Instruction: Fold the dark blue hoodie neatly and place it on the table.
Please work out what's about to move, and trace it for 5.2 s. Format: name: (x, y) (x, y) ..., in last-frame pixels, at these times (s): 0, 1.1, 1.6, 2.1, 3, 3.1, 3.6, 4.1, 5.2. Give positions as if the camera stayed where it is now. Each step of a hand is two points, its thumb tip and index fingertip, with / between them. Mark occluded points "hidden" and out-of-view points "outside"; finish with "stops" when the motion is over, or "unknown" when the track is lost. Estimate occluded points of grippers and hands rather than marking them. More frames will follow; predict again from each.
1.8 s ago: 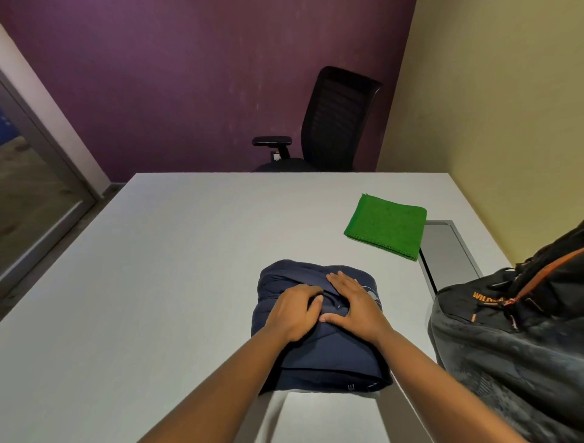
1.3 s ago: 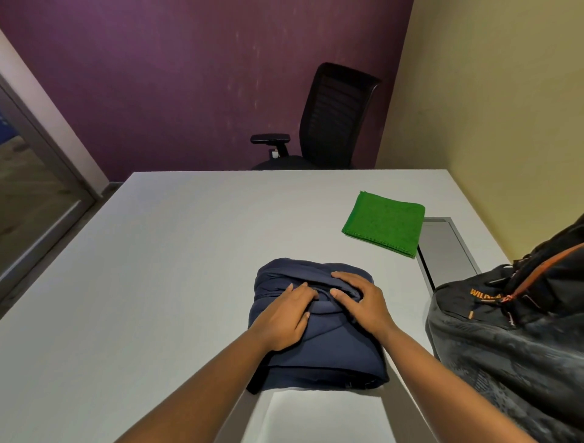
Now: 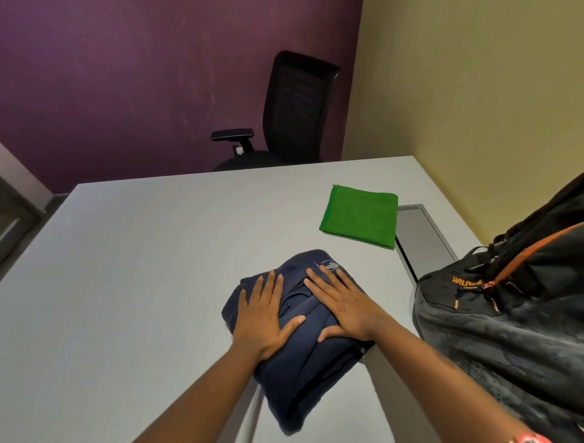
dark blue hoodie: (297, 331) (297, 316) (297, 314) (297, 317) (298, 314) (298, 308) stops
folded green cloth: (360, 216) (360, 216) (360, 216) (360, 216) (360, 216) (360, 216) (360, 216) (364, 226) (337, 200)
left hand: (304, 316)/(277, 273) (253, 306)/(239, 292) (249, 324)/(257, 352) (237, 333)/(248, 353) (322, 301)/(299, 265) (323, 299)/(296, 268) (315, 277)/(293, 249) (314, 276)/(293, 247) (316, 274)/(301, 244)
right hand: (310, 328)/(305, 274) (326, 283)/(328, 265) (342, 302)/(353, 309) (350, 313)/(354, 330) (347, 282)/(343, 258) (356, 268)/(351, 247) (349, 247)/(353, 227) (349, 256)/(358, 246) (364, 182)/(358, 179)

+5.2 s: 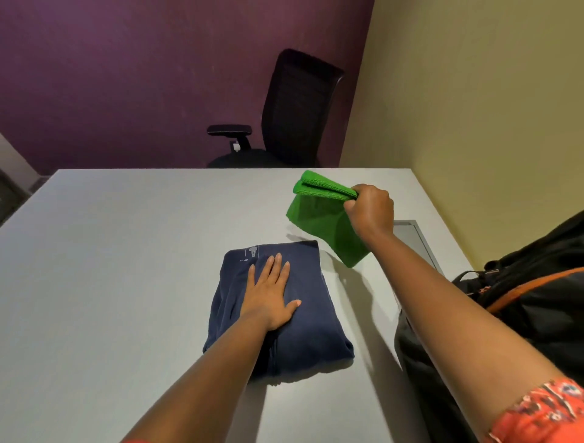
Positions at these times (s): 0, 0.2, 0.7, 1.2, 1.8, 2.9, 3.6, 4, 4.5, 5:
dark blue hoodie: (276, 306) (276, 306) (276, 306) (276, 306) (276, 306) (216, 356) (79, 373) (19, 393) (1, 383) outside
folded green cloth: (327, 212) (300, 202) (280, 294) (275, 272) (271, 299) (196, 300) (38, 319) outside outside outside
left hand: (297, 290)/(285, 256) (266, 251)/(275, 250) (243, 278)/(241, 270) (231, 281)/(222, 259) (278, 336)/(265, 280) (206, 363)/(194, 288) (25, 381)/(27, 303) outside outside outside
right hand: (355, 197)/(349, 193) (330, 198)/(318, 185) (295, 300)/(304, 289) (321, 269)/(325, 261) (271, 336)/(296, 279) (184, 346)/(226, 274) (38, 364)/(59, 301) outside outside/(14, 360) outside

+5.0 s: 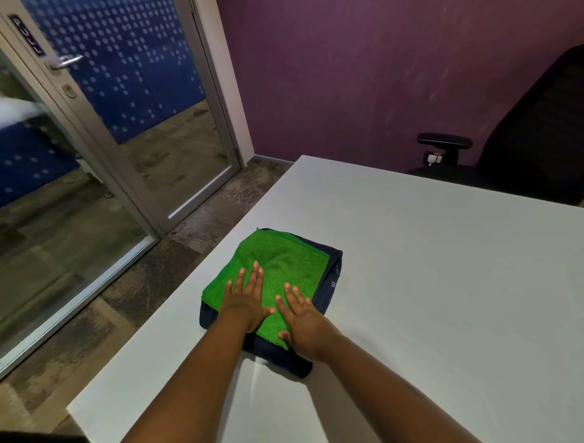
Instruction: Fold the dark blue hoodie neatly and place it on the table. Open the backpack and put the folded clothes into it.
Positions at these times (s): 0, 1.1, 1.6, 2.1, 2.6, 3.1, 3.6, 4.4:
dark blue hoodie: (277, 333) (338, 336) stops
folded green cloth: (268, 281) (309, 315) stops
left hand: (273, 306)/(259, 267) (384, 324)/(395, 276) outside unknown
right hand: (278, 328)/(277, 290) (478, 362)/(468, 345) outside unknown

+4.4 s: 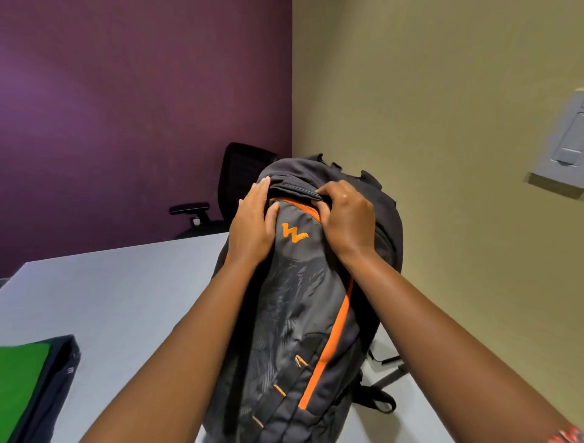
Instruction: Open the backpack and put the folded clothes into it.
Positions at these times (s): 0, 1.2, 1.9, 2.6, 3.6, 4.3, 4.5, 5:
black and orange backpack: (306, 301) (316, 311) (292, 332) (291, 351) (256, 357) (251, 354) (248, 354) (245, 353)
left hand: (278, 208)/(263, 184) (337, 358)/(324, 302) (243, 352)/(261, 317) (309, 385)/(264, 335) (223, 366)/(225, 308) (243, 357)/(223, 327) (248, 364)/(226, 331) (264, 334)/(250, 301)
right hand: (321, 198)/(324, 191) (340, 288)/(360, 250) (313, 360)/(332, 351) (324, 346)/(320, 294) (268, 388)/(291, 330) (241, 347)/(255, 327) (246, 341)/(254, 313) (302, 287)/(296, 273)

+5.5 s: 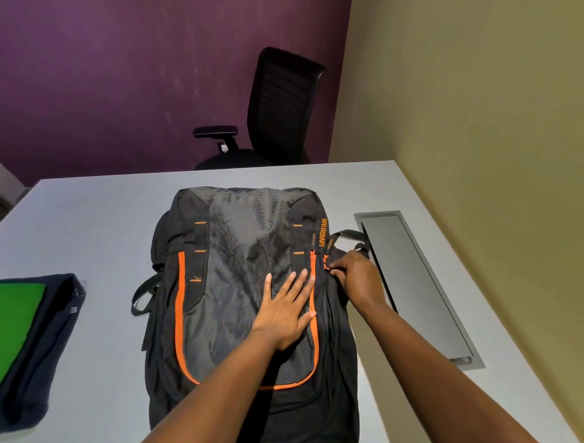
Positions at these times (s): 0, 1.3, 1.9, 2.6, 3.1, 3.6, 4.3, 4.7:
black and orange backpack: (253, 306) (247, 325) (243, 335) (246, 337) (246, 335) (245, 341) (260, 342) (265, 347)
left hand: (315, 310)/(312, 272) (325, 332)/(313, 326) (316, 320)/(321, 325) (288, 422)/(260, 429) (281, 425)/(254, 405) (270, 420)/(265, 421) (232, 402)/(220, 368) (170, 390)/(174, 395)
right hand: (332, 267)/(330, 264) (348, 359)/(344, 354) (286, 434)/(285, 426) outside/(295, 437) (307, 411)/(288, 398) outside/(298, 441) (319, 402)/(319, 395) (308, 415)/(315, 399)

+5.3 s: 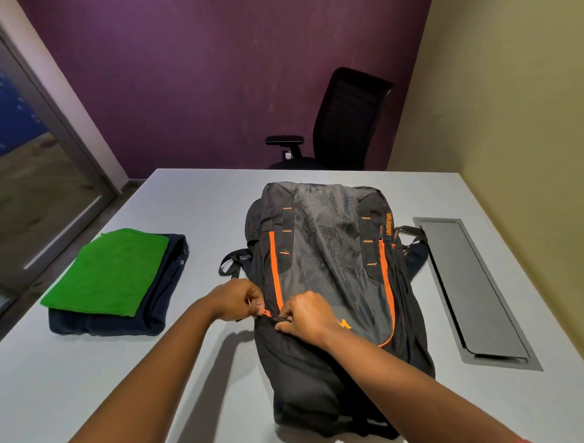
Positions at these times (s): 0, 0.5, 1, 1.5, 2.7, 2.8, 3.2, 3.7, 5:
black and orange backpack: (333, 297) (330, 289) (328, 287) (329, 298) (335, 305) (337, 306) (339, 323) (339, 311) (334, 259)
left hand: (257, 307)/(258, 313) (245, 246)/(244, 245) (251, 241)/(248, 237) (307, 311)/(296, 300) (299, 257)/(302, 283) (302, 266)/(292, 290) (309, 330)/(280, 337) (255, 237)/(279, 252) (322, 215)/(318, 195)
right hand: (276, 320)/(280, 315) (280, 325)/(286, 321) (279, 327)/(282, 325) (382, 300)/(402, 284) (403, 299)/(387, 273) (406, 296)/(386, 280) (405, 327)/(406, 326) (403, 230)/(408, 239) (331, 206)/(340, 190)

